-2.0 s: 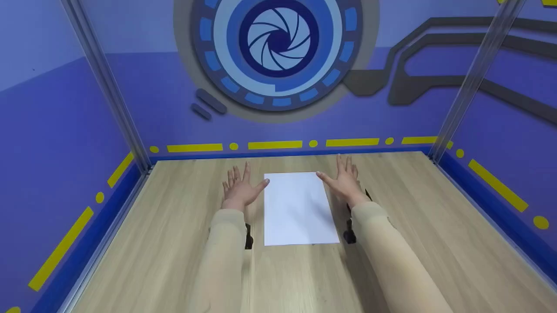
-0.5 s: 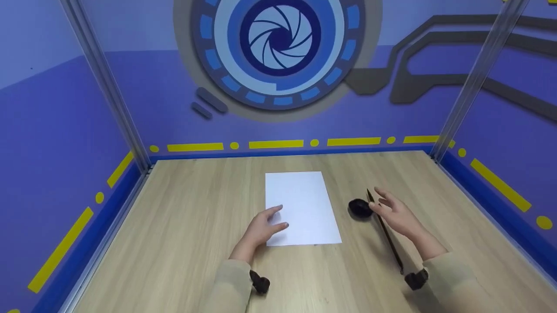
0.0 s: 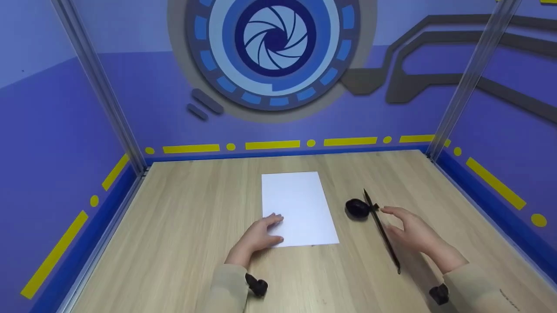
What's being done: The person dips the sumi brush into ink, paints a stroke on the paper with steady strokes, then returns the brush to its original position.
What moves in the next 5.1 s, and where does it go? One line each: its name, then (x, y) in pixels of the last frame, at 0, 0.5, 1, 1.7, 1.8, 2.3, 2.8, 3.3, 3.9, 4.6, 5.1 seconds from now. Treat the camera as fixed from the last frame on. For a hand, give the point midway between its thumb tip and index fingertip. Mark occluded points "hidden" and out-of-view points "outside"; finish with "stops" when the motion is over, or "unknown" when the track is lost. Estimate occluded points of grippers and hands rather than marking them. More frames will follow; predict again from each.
dark sumi ink brush: (381, 229) (381, 229) (382, 228) (380, 225) (380, 220) (406, 184) (423, 183) (412, 196) (404, 203) (402, 204) (405, 198)
right hand: (386, 220) (387, 232) (384, 235) (381, 229) (380, 223) (401, 183) (427, 182) (418, 194) (410, 202) (407, 203) (412, 196)

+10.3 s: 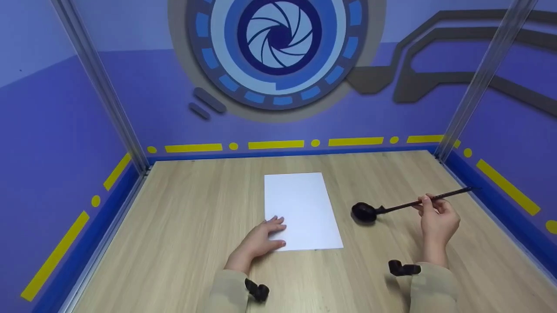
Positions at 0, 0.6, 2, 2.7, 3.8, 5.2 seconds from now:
dark sumi ink brush: (421, 202) (423, 202) (424, 200) (433, 189) (383, 177) (309, 181)
right hand: (426, 197) (428, 198) (431, 196) (436, 187) (389, 175) (312, 179)

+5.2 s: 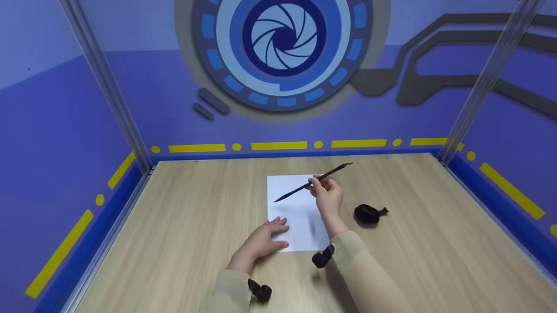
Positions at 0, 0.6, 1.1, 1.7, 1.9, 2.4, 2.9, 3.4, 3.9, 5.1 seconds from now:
dark sumi ink brush: (312, 183) (307, 185) (305, 185) (303, 183) (304, 183) (307, 182) (312, 182) (316, 181) (322, 179) (333, 177)
right hand: (316, 180) (311, 182) (307, 183) (304, 183) (305, 182) (308, 182) (312, 181) (317, 180) (322, 180) (333, 178)

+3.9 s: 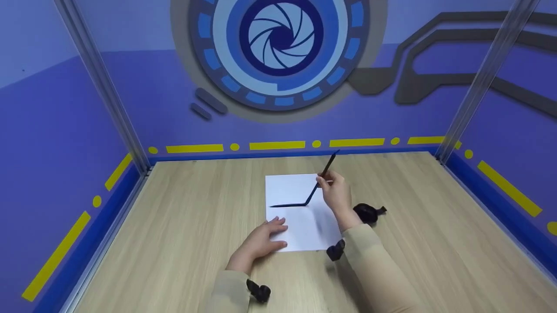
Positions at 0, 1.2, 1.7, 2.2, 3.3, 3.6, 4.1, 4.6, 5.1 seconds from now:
dark sumi ink brush: (320, 178) (331, 176) (336, 176) (353, 162) (388, 179) (383, 193) (386, 215) (393, 229) (391, 236)
right hand: (321, 179) (331, 178) (336, 177) (352, 163) (383, 183) (382, 196) (386, 220) (393, 237) (393, 243)

